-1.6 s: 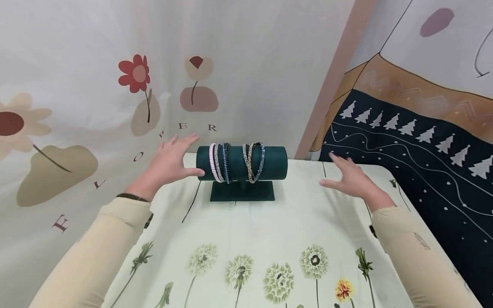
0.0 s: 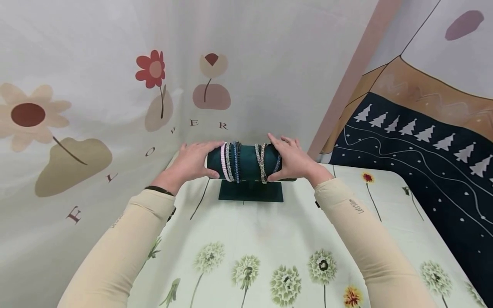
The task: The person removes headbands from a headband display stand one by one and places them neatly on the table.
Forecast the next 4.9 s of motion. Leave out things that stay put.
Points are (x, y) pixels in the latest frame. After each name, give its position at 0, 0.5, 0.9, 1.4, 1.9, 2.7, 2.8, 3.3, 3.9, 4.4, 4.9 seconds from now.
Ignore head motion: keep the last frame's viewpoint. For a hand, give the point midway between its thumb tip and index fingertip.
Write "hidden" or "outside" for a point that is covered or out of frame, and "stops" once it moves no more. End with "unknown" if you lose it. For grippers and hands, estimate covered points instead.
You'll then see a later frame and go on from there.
blue rhinestone headband: (278, 163) (281, 164) (282, 165) hidden hidden (285, 159) (284, 160) (285, 162) (290, 161) (293, 161) (311, 172)
right hand: (261, 157) (264, 159) (264, 159) (265, 164) (271, 161) (272, 158) (271, 160) (270, 160) (275, 160) (282, 157) (306, 166)

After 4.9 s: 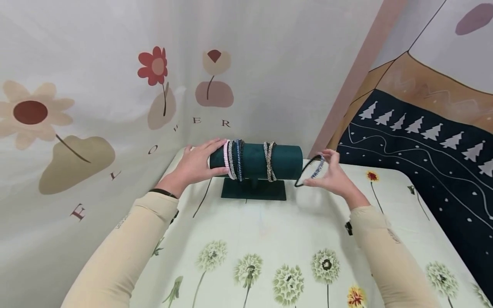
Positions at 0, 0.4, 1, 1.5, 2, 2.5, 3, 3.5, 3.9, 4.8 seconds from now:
blue rhinestone headband: (315, 170) (336, 184) (307, 196) (307, 196) (312, 195) (309, 198) stops
right hand: (309, 165) (327, 185) (298, 198) (299, 194) (302, 172) (309, 166) (313, 149) (290, 145) (269, 156) unknown

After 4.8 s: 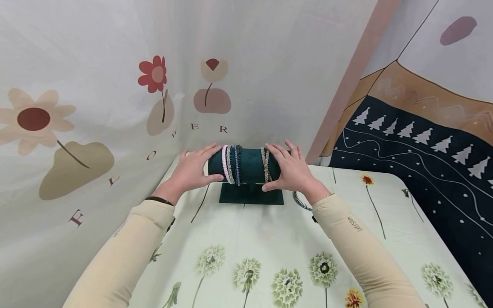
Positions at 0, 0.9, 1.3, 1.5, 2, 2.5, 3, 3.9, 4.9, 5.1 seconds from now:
gold rhinestone headband: hidden (268, 165) (274, 165) (279, 165) (281, 166) (284, 166) (298, 166) (342, 173) (372, 179) (354, 184)

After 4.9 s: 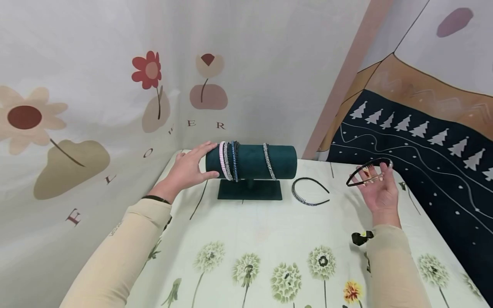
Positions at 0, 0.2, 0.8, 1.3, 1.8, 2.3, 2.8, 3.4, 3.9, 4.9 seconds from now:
gold rhinestone headband: (370, 173) (351, 178) (340, 191) (337, 190) stops
right hand: (374, 162) (342, 172) (333, 188) (328, 188) (327, 189) (328, 190) (330, 190) (337, 143) (275, 135) (258, 157)

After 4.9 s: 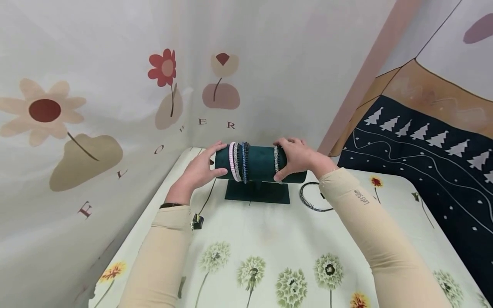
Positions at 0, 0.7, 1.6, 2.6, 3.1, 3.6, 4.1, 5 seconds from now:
silver rhinestone headband: (276, 162) (275, 160) (282, 161) (304, 162) (314, 169) (343, 175) (364, 179) (376, 186)
right hand: (267, 160) (265, 158) (272, 163) (290, 160) (305, 165) (343, 165) (363, 165) (371, 184)

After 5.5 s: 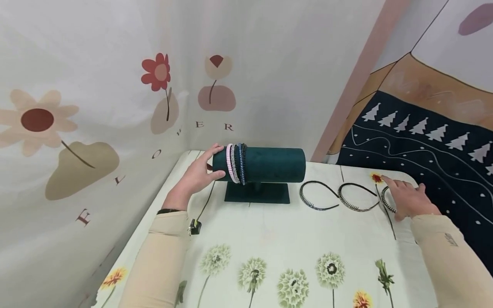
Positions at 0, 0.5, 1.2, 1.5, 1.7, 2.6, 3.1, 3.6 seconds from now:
right hand: (384, 198) (382, 201) (383, 200) (387, 200) (392, 200) (396, 204) (398, 176) unknown

